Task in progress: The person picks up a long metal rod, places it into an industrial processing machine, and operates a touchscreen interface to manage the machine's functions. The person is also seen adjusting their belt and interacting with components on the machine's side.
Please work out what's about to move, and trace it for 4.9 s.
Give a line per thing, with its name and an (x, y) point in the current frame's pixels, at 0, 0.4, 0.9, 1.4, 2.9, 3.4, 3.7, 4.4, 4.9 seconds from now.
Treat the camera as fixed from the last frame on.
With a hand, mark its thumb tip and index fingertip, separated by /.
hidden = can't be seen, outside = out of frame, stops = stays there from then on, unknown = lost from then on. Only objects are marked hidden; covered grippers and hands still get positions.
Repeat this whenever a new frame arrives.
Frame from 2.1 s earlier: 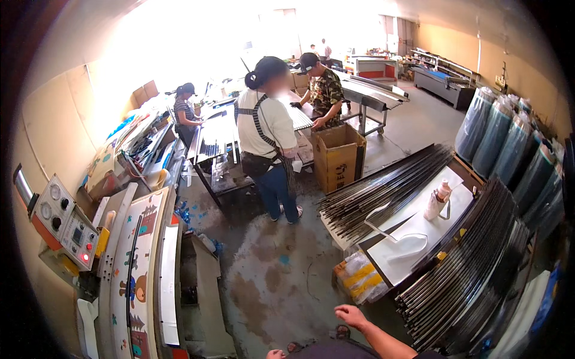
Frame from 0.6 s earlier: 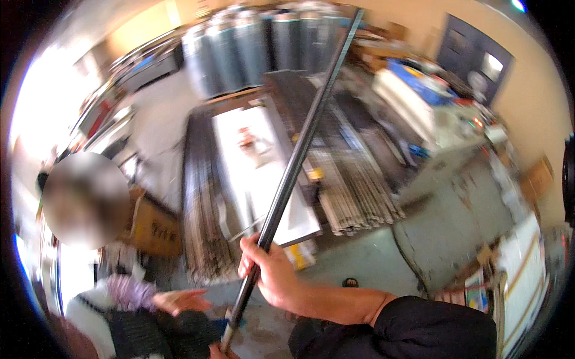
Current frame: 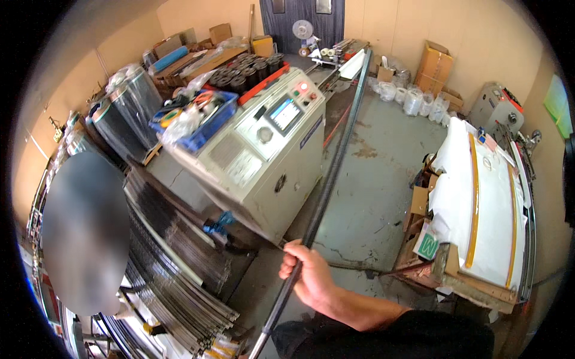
long black rod with a bare metal end: (320, 214) (376, 156) (384, 99) (384, 75) (337, 49) (332, 50) (331, 58) stops
left hand: outside/(248, 353) (315, 275)/(310, 283) (344, 164)/(344, 168) (380, 115)/(376, 118) (333, 54)/(330, 53) (321, 57)/(319, 56) (319, 63)/(316, 61) (324, 56)/(324, 61) (322, 55)/(324, 58)
right hand: (288, 246)/(291, 249) (364, 153)/(364, 156) (377, 88)/(376, 90) (380, 67)/(380, 68) (338, 45)/(337, 46) (332, 47)/(332, 50) (332, 49)/(335, 53) (339, 56)/(342, 62) (337, 60)/(337, 63)

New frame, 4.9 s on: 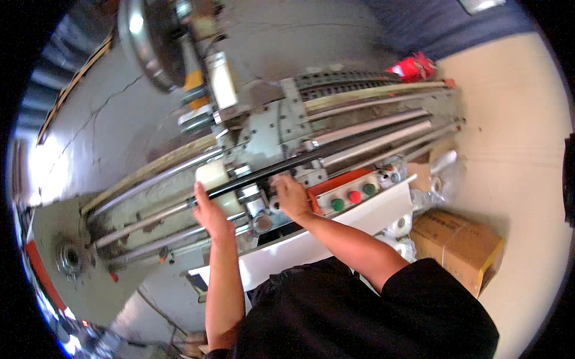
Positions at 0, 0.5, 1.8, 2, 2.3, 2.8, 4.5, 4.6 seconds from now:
long black rod with a bare metal end: (262, 174) (248, 177) (245, 174) (247, 172) (247, 173) (245, 173) (227, 176) (225, 177)
left hand: (196, 184)/(209, 183) (201, 179)/(213, 181) (204, 175)/(212, 172) (204, 175)/(212, 172) (200, 178)/(211, 178) (198, 178)/(209, 180) (171, 195)/(179, 198) (168, 196)/(176, 200)
right hand: (279, 179)/(276, 183) (291, 194)/(275, 178) (263, 234)/(249, 221) (268, 216)/(265, 198) (258, 225)/(268, 206) (245, 243)/(242, 224) (410, 104)/(408, 108) (408, 104)/(407, 109)

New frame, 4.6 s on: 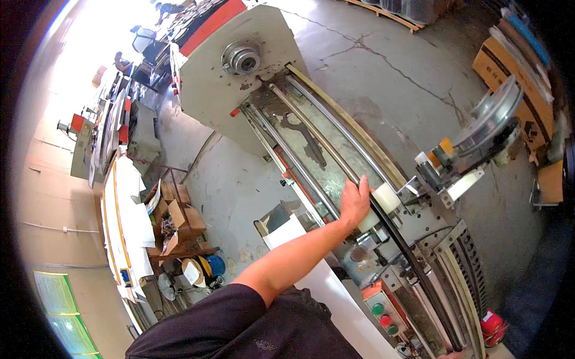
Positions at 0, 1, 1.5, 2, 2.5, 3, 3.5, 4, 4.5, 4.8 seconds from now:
long black rod with a bare metal end: (385, 219) (372, 191) (368, 190) (363, 186) (371, 201) (373, 213) (372, 204) stops
left hand: (364, 176)/(358, 181) (337, 139)/(333, 150) (334, 136)/(329, 147) (330, 131)/(324, 142) (329, 130)/(321, 141) (317, 133)/(309, 129) (370, 239)/(378, 217) (380, 227)/(387, 206) (359, 260)/(362, 225) (271, 204)/(270, 194)
right hand: (470, 339)/(465, 340) (466, 327)/(460, 330) (464, 330)/(458, 333) (462, 340)/(454, 340) (457, 339)/(453, 338) (431, 341)/(434, 343) (434, 323)/(440, 325) (432, 328)/(437, 331) (441, 328)/(444, 332) (441, 331)/(444, 334)

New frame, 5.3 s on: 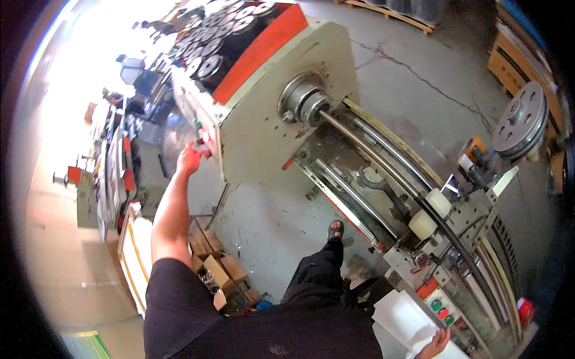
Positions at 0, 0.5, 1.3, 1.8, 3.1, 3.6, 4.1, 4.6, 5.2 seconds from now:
long black rod with a bare metal end: (445, 229) (445, 229) (447, 232) (460, 259) stops
left hand: (200, 151)/(192, 143) (200, 140)/(200, 136) (418, 228)/(455, 202) (461, 274)/(486, 250) (438, 265)/(453, 244) (443, 267)/(458, 239) (439, 247)/(439, 232) (435, 253)/(445, 236) (441, 256)/(446, 239)
right hand: (441, 334)/(447, 328) (415, 315)/(423, 310) (387, 309)/(394, 303) (463, 320)/(466, 315) (483, 325)/(488, 322) (487, 314)/(492, 316) (485, 321)/(489, 318) (482, 324)/(490, 319) (487, 316)/(490, 318)

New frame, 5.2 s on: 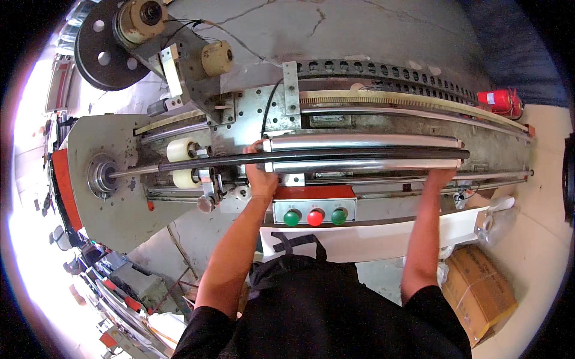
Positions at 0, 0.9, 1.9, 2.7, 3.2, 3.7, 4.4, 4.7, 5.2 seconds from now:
left hand: (275, 161)/(262, 144) (277, 164)/(260, 139) (273, 165)/(259, 145) (272, 161)/(251, 146) (280, 160)/(264, 147) (273, 158)/(255, 145) (366, 186)/(373, 136) (370, 172)/(375, 130) (371, 158)/(377, 134)
right hand: (440, 151)/(450, 149) (443, 157)/(452, 149) (446, 164)/(451, 150) (447, 164)/(453, 151) (448, 154)/(452, 149) (441, 163)/(449, 155) (443, 163)/(450, 147) (428, 156)/(444, 151) (449, 164)/(454, 157)

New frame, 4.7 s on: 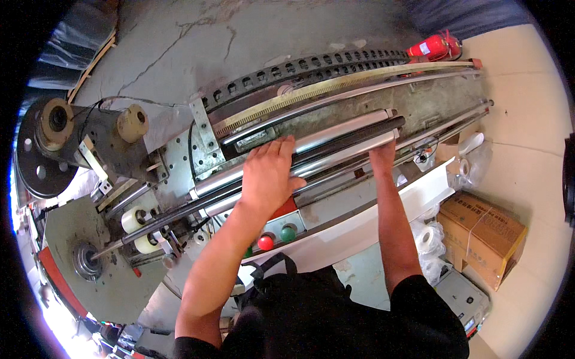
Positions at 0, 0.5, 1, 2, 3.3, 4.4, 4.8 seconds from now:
long black rod with a bare metal end: (207, 200) (208, 200) (201, 201) (201, 201) (201, 201) (172, 210) (164, 216)
left hand: (301, 180)/(290, 138) (296, 168)/(294, 142) (219, 222)/(189, 219) (227, 202)/(201, 183) (233, 199)/(205, 188) (161, 241)/(134, 206) (159, 243)/(130, 208)
right hand: (368, 135)/(384, 123) (398, 131)/(401, 122) (391, 120)/(395, 112) (391, 123)/(398, 112) (399, 123)/(402, 114) (198, 254)/(201, 237) (179, 265)/(173, 249)

